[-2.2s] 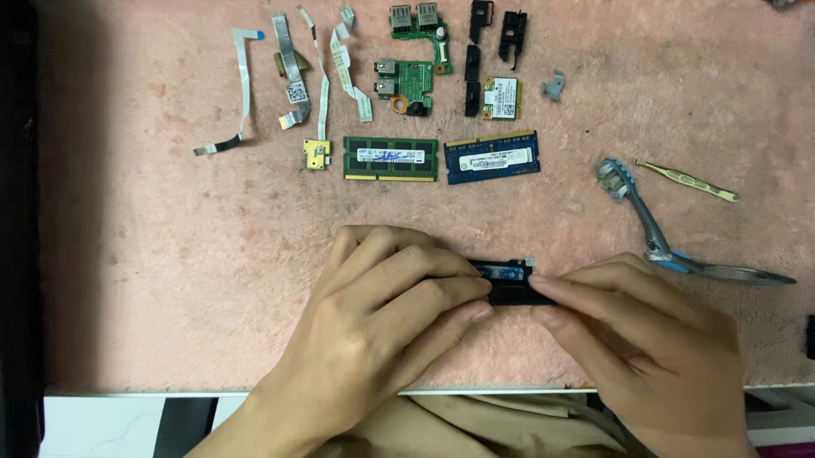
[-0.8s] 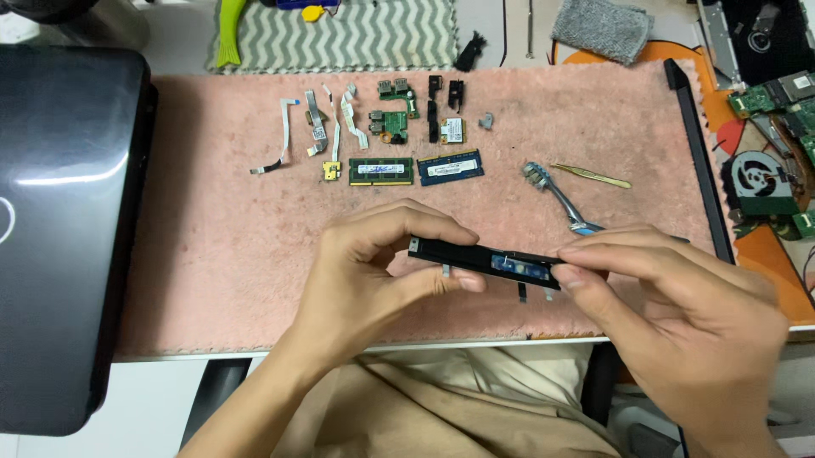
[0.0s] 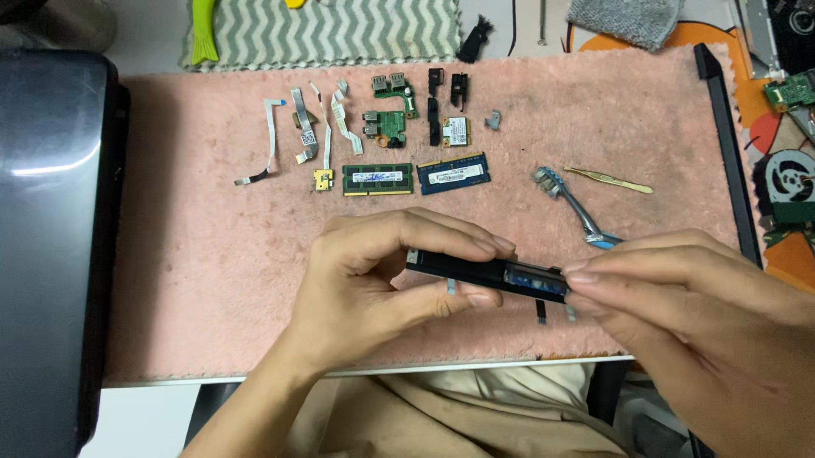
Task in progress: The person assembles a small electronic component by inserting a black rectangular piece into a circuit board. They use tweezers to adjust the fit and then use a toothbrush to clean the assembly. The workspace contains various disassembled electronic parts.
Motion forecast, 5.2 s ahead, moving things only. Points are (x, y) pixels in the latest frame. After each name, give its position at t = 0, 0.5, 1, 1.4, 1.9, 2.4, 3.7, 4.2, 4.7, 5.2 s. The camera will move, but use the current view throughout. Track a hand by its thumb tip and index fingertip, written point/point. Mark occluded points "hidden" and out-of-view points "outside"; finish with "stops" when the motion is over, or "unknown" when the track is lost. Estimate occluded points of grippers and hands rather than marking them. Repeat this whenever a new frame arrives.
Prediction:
long black touchpad button board: (489, 274) (487, 279) (489, 280) (487, 279) (488, 279) (486, 280) (493, 263) (490, 247) (479, 249) (478, 255)
small black rectangular button cap: (536, 268) (533, 273) (534, 274) (535, 275) (535, 273) (533, 274) (531, 264) (525, 248) (514, 252) (513, 259)
left hand: (487, 304)/(484, 255) (481, 303)/(475, 262) (484, 303)/(478, 266) (485, 304)/(480, 262) (490, 302)/(479, 265) (489, 306)/(478, 268) (488, 286)/(484, 243) (487, 278)/(476, 212) (481, 261)/(471, 226) (484, 268)/(473, 226)
right hand: (591, 302)/(567, 277) (613, 279)/(557, 275) (619, 289)/(563, 277) (619, 289)/(565, 282) (610, 279)/(566, 280) (623, 293)/(567, 277) (590, 285)/(561, 267) (544, 269)/(538, 205) (529, 280)/(527, 222) (528, 278)/(531, 245)

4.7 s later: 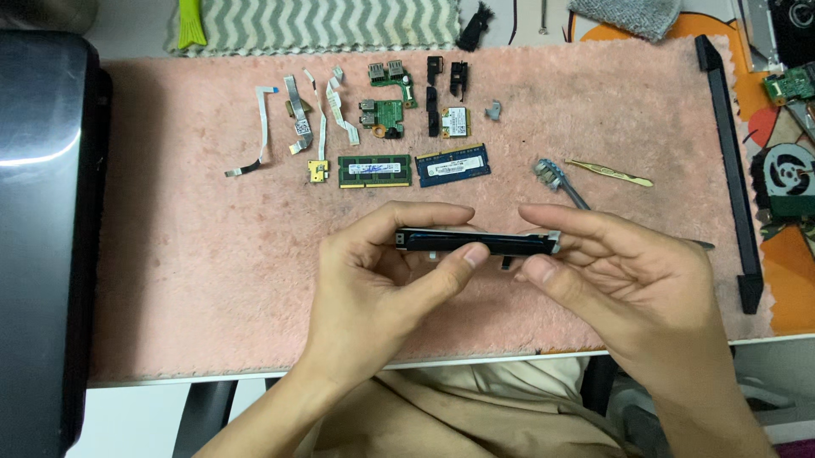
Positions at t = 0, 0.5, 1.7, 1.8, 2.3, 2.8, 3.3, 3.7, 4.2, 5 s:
long black touchpad button board: (476, 242) (474, 248) (460, 226) (463, 230) (463, 234) (464, 245) (486, 261) (494, 263) (474, 249) (418, 239)
small black rectangular button cap: (512, 244) (511, 252) (493, 234) (494, 236) (495, 242) (485, 253) (492, 258) (501, 261) (540, 257) (476, 239)
left hand: (479, 254)/(468, 218) (482, 261)/(470, 218) (468, 243)/(446, 200) (474, 252)/(451, 199) (481, 263)/(457, 208) (488, 277)/(486, 212) (495, 296)/(504, 235) (497, 294)/(504, 246) (489, 271)/(497, 227) (467, 242)/(477, 224)
right hand: (526, 273)/(524, 214) (525, 271)/(528, 238) (526, 252)/(515, 212) (516, 252)/(508, 216) (508, 260)/(514, 229) (510, 258)/(514, 224) (499, 271)/(493, 243) (503, 265)/(504, 244) (550, 259)/(554, 231) (611, 172)/(610, 151)

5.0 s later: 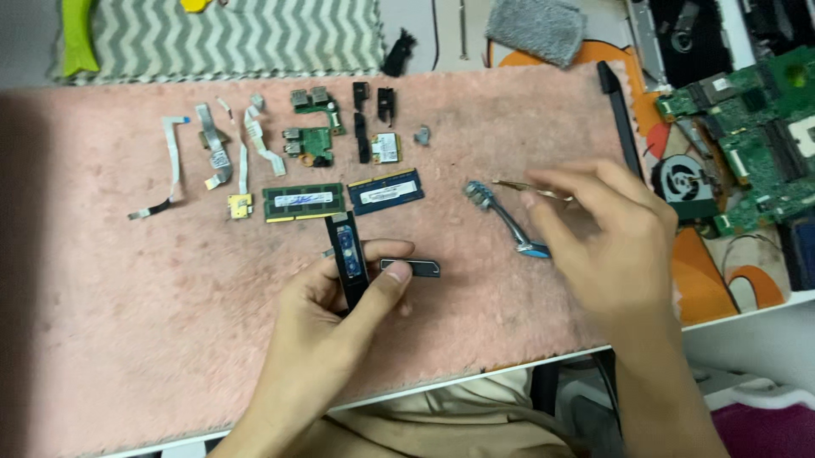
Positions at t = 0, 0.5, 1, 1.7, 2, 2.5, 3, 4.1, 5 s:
long black touchpad button board: (352, 272) (358, 280) (356, 284) (374, 297) (367, 285) (352, 281) (377, 295) (373, 300) (392, 324)
small black rectangular button cap: (411, 267) (414, 259) (411, 264) (414, 273) (412, 272) (409, 263) (439, 281) (459, 288) (446, 339)
gold tweezers: (535, 190) (521, 190) (499, 255) (493, 261) (492, 256) (533, 185) (532, 203) stops
left hand: (402, 272)/(412, 251) (409, 270)/(416, 249) (410, 279)/(412, 257) (415, 290)/(416, 271) (417, 291)/(419, 266) (411, 279)/(413, 254) (438, 303)/(443, 272) (434, 297)/(449, 276) (439, 319)/(463, 299)
right hand: (532, 193)/(529, 173) (526, 189)/(525, 185) (479, 262)/(458, 236) (470, 263)/(449, 242) (464, 255)/(456, 237) (517, 174)/(520, 164) (468, 299)/(459, 244) (476, 294)/(469, 284) (449, 337)/(437, 305)

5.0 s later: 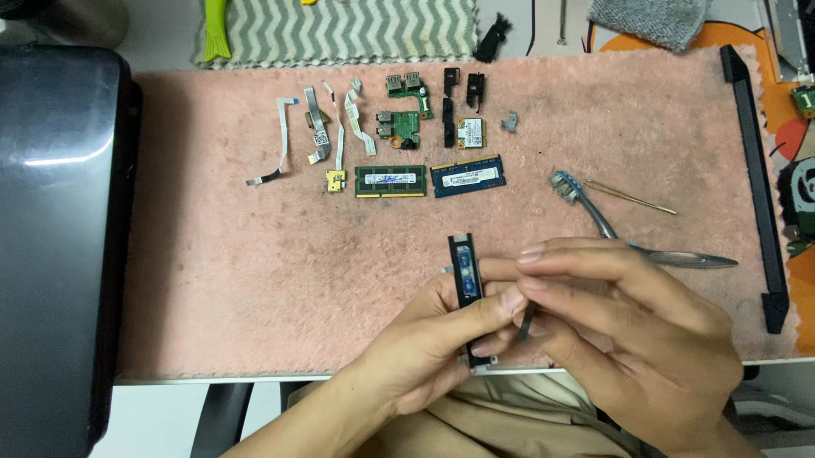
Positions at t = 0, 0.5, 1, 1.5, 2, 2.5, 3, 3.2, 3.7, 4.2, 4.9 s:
long black touchpad button board: (470, 300) (448, 289) (427, 285) (451, 276) (490, 253) (450, 257) (446, 254) (452, 251) (477, 242) (521, 259) (531, 261)
small black rectangular button cap: (527, 318) (532, 314) (528, 280) (545, 268) (585, 246) (581, 245) (570, 247) (559, 265) (520, 286) (507, 288) (504, 288)
left hand: (520, 300)/(544, 285) (517, 294)/(516, 286) (511, 295)/(510, 285) (396, 223)/(490, 225) (483, 260)/(494, 213) (487, 271)/(466, 242) (483, 269)/(471, 240) (489, 270)/(460, 226) (478, 272)/(450, 215) (489, 275)/(500, 228) (512, 300)/(526, 252)
right hand: (530, 317)/(521, 284) (551, 295)/(536, 294) (564, 279)/(545, 269) (563, 266)/(580, 255) (616, 257)/(635, 249) (611, 251)/(625, 243) (599, 249)/(607, 241) (585, 266)/(597, 256) (551, 281)/(549, 273) (537, 287)/(537, 275) (545, 287)/(531, 272)

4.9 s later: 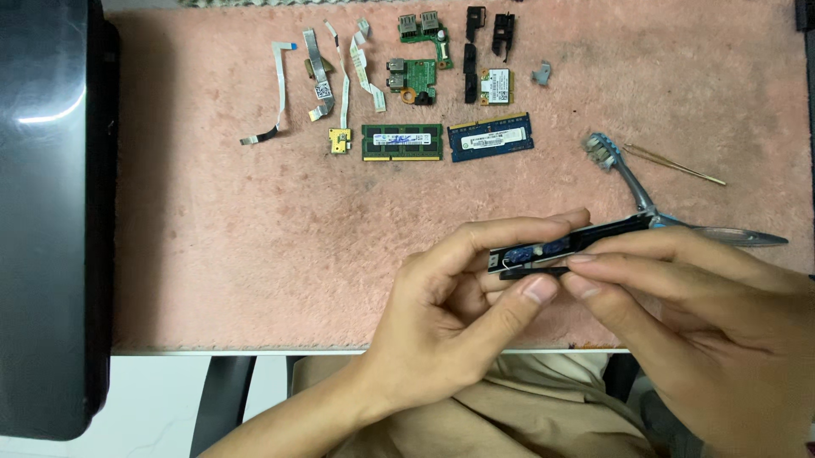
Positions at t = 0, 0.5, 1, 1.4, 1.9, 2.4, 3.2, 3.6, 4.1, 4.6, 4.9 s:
long black touchpad button board: (570, 242) (571, 237) (566, 235) (559, 232) (564, 237) (560, 239) (554, 236) (554, 238) (559, 239) (565, 241) (567, 245)
left hand: (545, 288)/(564, 231) (541, 284)/(565, 234) (541, 288)/(565, 237) (535, 280)/(562, 227) (535, 288)/(567, 224) (540, 294)/(570, 220) (534, 282)/(562, 215) (534, 282)/(564, 213) (523, 273)/(572, 222) (503, 277)/(566, 218) (498, 278)/(569, 218)
right hand: (579, 270)/(563, 252) (574, 262)/(565, 261) (572, 261)/(565, 249) (567, 258)/(554, 244) (571, 246)/(570, 242) (572, 245)/(576, 241) (565, 249)/(571, 234) (567, 249)/(570, 234) (566, 257)/(567, 241) (555, 269)/(560, 250) (562, 283)/(567, 258)

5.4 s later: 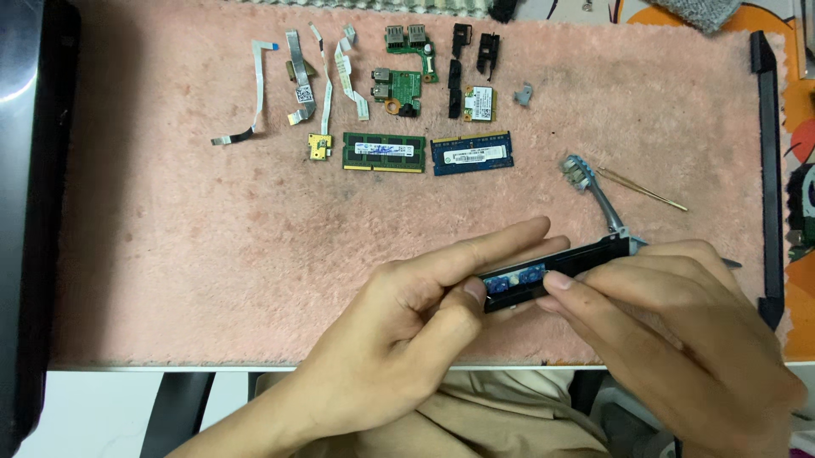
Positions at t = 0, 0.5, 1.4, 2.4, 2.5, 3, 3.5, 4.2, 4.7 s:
long black touchpad button board: (551, 268) (552, 267) (551, 266) (542, 276) (542, 277) (534, 284) (540, 272) (521, 239) (496, 240)
small black rectangular button cap: (516, 298) (514, 298) (516, 297) (515, 300) (514, 300) (515, 299) (506, 278) (485, 227) (460, 226)
left hand: (481, 289)/(545, 223) (476, 312)/(541, 215) (482, 304)/(540, 211) (474, 304)/(535, 209) (475, 305)/(537, 211) (527, 347)/(542, 219) (501, 296)/(516, 186) (496, 275)/(481, 163) (477, 250)/(483, 211)
right hand: (554, 312)/(544, 276) (559, 304)/(552, 288) (551, 307)/(550, 284) (542, 301)/(550, 280) (548, 302)/(551, 283) (543, 308)/(556, 283) (531, 285)/(582, 219) (565, 262)/(544, 225) (543, 272)/(528, 238)

